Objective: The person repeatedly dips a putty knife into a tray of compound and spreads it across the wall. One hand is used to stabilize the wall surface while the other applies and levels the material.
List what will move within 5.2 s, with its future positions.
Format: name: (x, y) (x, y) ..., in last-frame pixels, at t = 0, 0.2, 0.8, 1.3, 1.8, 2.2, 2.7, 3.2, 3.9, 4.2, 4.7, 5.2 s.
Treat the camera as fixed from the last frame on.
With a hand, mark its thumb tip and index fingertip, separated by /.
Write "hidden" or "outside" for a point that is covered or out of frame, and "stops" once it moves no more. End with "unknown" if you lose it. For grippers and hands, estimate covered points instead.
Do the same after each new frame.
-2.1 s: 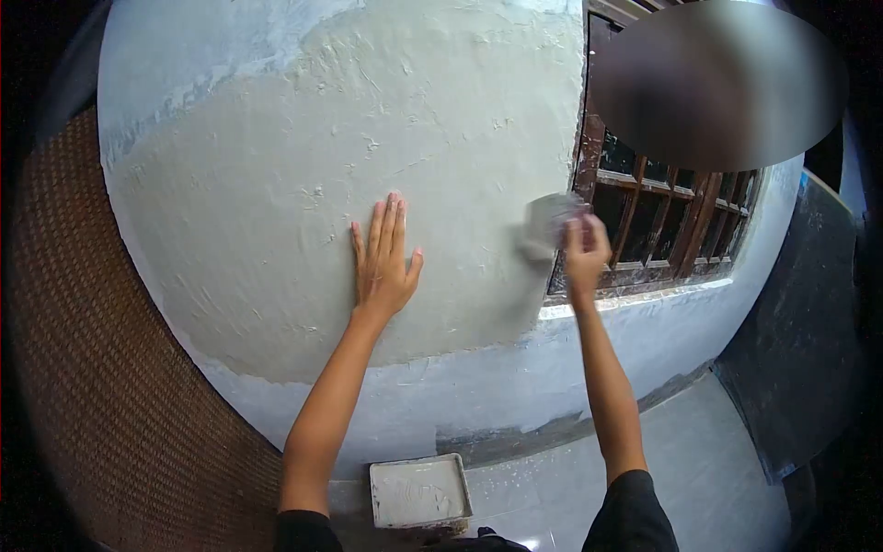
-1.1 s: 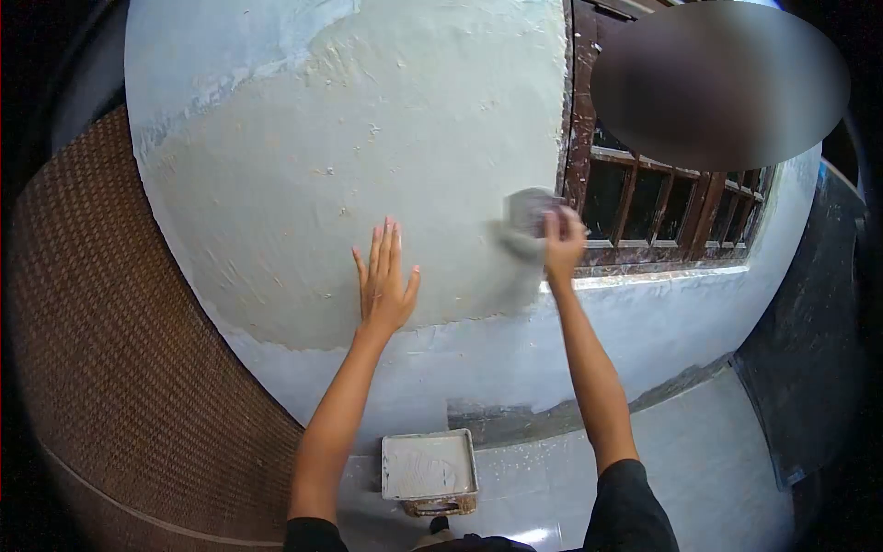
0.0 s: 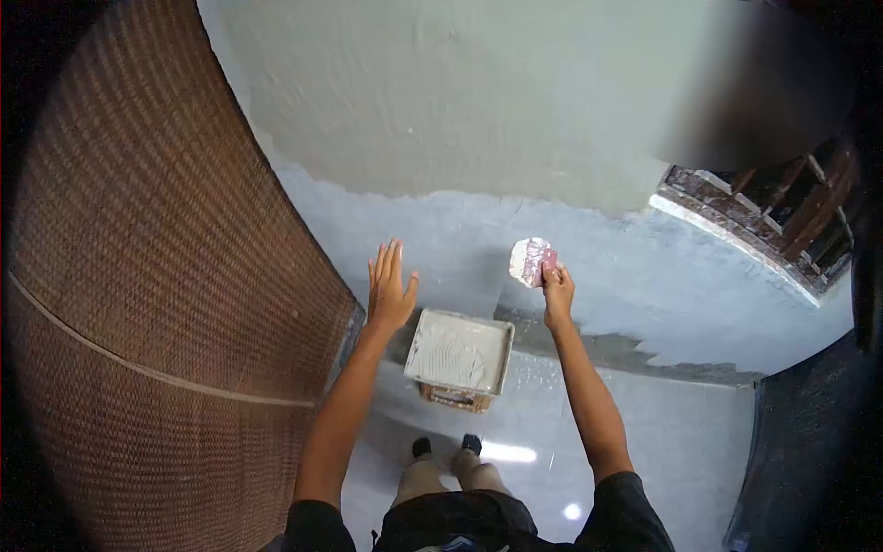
red putty knife: (533, 262) (499, 302) (482, 362) (481, 365) (469, 374) (458, 378) (467, 378) (479, 376) (497, 336) (501, 293) (573, 226) (649, 135)
left hand: (414, 276)/(398, 244) (398, 306)/(384, 281) (413, 384)/(402, 368) (421, 397)/(410, 382) (419, 396)/(408, 383) (417, 397)/(406, 383) (410, 400)/(397, 386) (404, 397)/(392, 385) (412, 331)/(399, 311) (410, 285)/(398, 257) (454, 207)/(439, 167) (548, 130)/(526, 84)
right hand: (545, 264)/(544, 261) (511, 301)/(509, 299) (491, 360)/(493, 359) (485, 365)/(486, 363) (472, 385)/(467, 379) (467, 377)/(460, 373) (471, 374)/(469, 371) (480, 372)/(482, 369) (507, 335)/(502, 329) (511, 308)/(512, 296) (576, 249)/(574, 236) (628, 162)/(654, 139)

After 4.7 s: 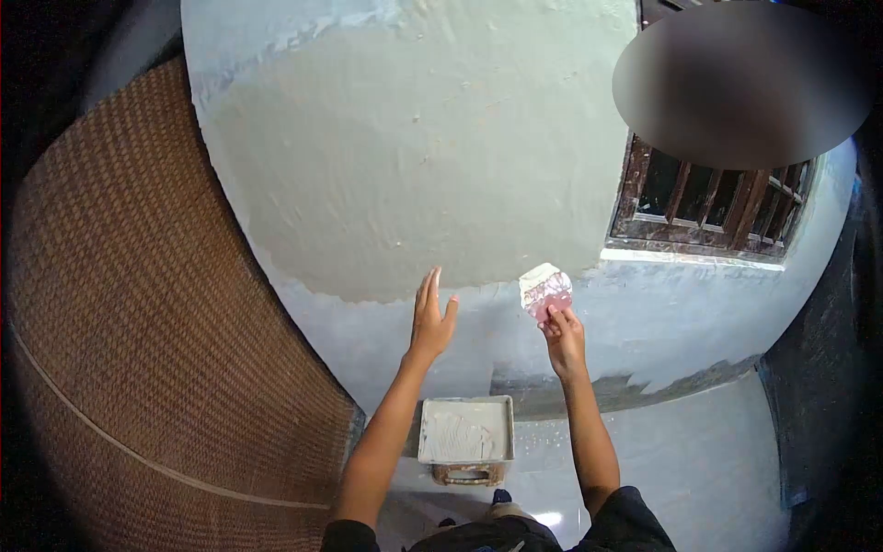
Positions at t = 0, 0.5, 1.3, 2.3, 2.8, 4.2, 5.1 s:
red putty knife: (546, 293) (588, 205) (558, 212) (583, 204) (638, 183) (567, 226) (606, 209)
left hand: (453, 298)/(436, 269) (514, 224)/(493, 191) (528, 196)/(507, 157) (528, 201)/(517, 163) stops
right hand: (553, 309)/(549, 300) (577, 232)/(593, 208) (559, 235)/(562, 214) (592, 216)/(595, 207) (644, 187)/(648, 186) (582, 226)/(588, 215) (616, 214)/(621, 209)

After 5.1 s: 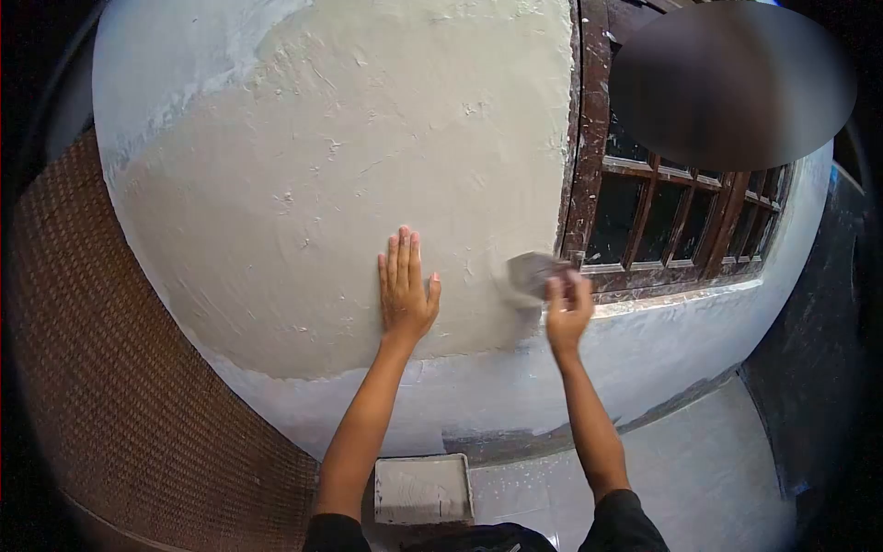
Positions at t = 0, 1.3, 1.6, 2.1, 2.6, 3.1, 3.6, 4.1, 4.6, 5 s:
red putty knife: (539, 275) (563, 237) (486, 289) (485, 304) (492, 306) (492, 314) (499, 315) (502, 316) (499, 389) (445, 471)
right hand: (552, 281)/(559, 272) (572, 241)/(578, 236) (500, 291)/(505, 278) (502, 304)/(508, 294) (511, 308)/(517, 296) (504, 317)/(512, 307) (513, 316)/(521, 307) (515, 318)/(522, 308) (506, 389)/(509, 385) (452, 472)/(453, 466)

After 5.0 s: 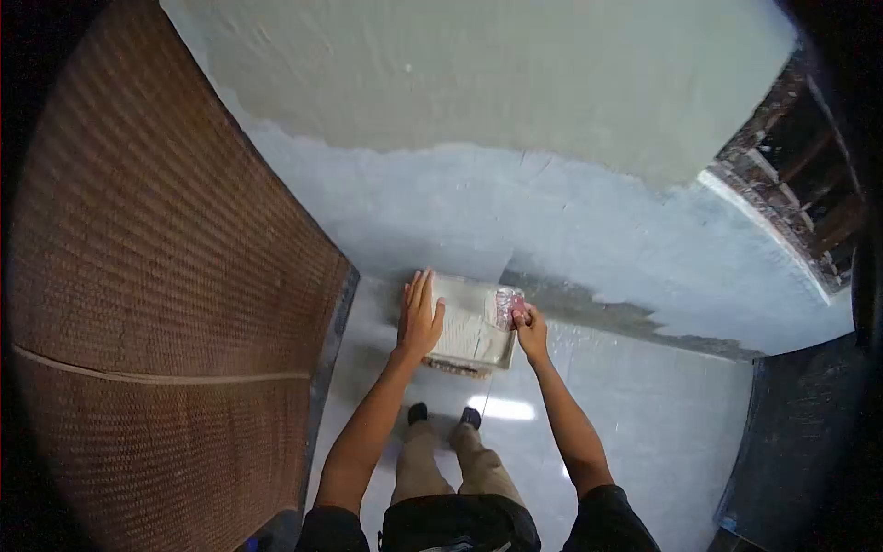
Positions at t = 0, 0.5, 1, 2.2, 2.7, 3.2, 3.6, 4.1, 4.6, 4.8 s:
red putty knife: (508, 308) (489, 341) (481, 346) (508, 332) (526, 208) outside hidden hidden hidden hidden
left hand: (441, 302)/(431, 272) (418, 363)/(409, 343) (421, 366)/(413, 348) (405, 344)/(396, 324) (377, 204)/(366, 168) outside unknown
right hand: (515, 311)/(517, 304) (497, 345)/(496, 340) (492, 359)/(489, 353) (515, 323)/(510, 318) (542, 219)/(539, 200) outside unknown

